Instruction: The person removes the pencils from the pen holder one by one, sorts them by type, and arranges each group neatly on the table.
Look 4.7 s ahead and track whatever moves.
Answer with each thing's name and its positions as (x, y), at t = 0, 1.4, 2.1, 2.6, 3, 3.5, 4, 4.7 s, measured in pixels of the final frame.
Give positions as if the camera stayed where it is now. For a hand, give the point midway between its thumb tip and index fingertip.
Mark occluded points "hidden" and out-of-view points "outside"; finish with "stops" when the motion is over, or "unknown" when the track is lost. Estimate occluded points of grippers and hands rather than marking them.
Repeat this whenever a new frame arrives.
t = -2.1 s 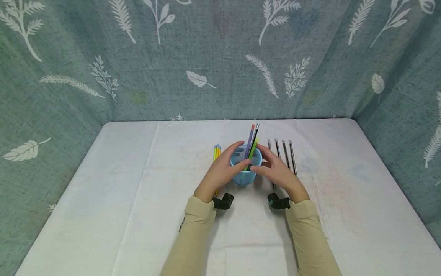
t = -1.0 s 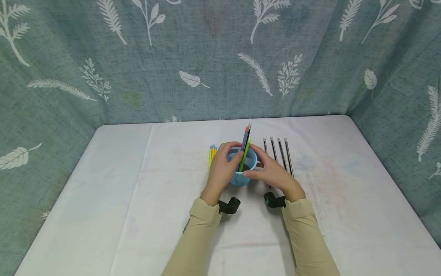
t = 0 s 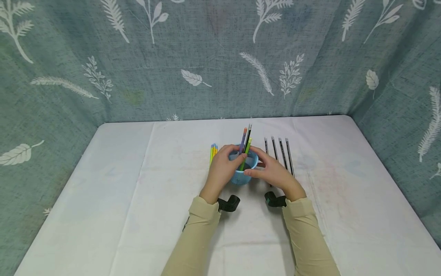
purple pencil with orange eraser: (241, 150) (207, 135) (206, 151) (205, 158) (203, 164) (202, 167) (204, 160) (204, 160)
left hand: (236, 152) (203, 133) (202, 146) (200, 154) (198, 158) (197, 159) (195, 159) (214, 151)

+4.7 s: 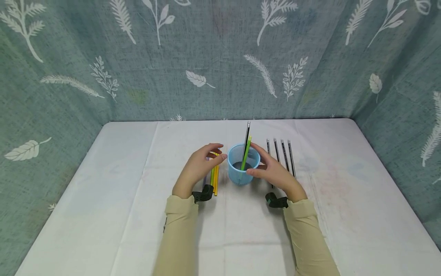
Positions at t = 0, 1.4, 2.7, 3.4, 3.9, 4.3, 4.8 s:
black pencil with white eraser: (245, 146) (245, 146) (244, 150) (243, 152) (250, 148) (265, 141) (285, 137)
left hand: (217, 151) (233, 157) stops
right hand: (241, 156) (238, 149) (235, 151) (233, 155) (239, 151) (253, 140) (274, 136)

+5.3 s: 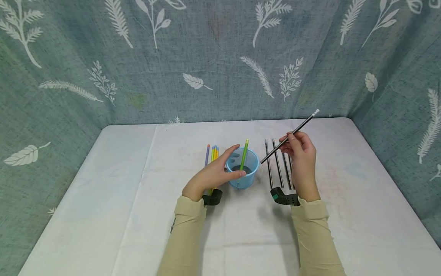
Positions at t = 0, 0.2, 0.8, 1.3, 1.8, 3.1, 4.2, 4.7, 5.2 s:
black pencil with white eraser: (289, 136) (290, 136) (295, 138) (302, 140) (309, 143) (304, 154) (301, 162) stops
right hand: (279, 135) (280, 135) (285, 137) (294, 139) (301, 141) (295, 149) (293, 157) (293, 159) (292, 155)

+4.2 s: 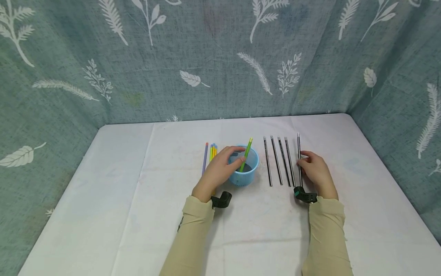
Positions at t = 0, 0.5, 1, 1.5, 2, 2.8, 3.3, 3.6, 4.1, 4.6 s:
right hand: (291, 155) (292, 156) (291, 152) (292, 147) (286, 145) (286, 142) (271, 142) (270, 142) (251, 149) (241, 156)

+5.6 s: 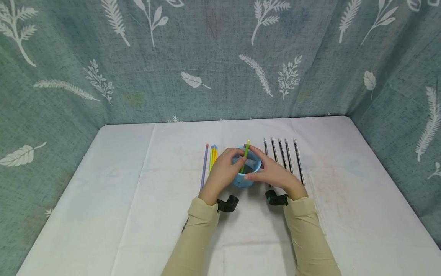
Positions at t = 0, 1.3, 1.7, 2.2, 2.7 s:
green pencil: (245, 156) (217, 141) (208, 142) (207, 156) (206, 161)
left hand: (237, 156) (208, 136) (201, 134) (199, 145) (198, 149)

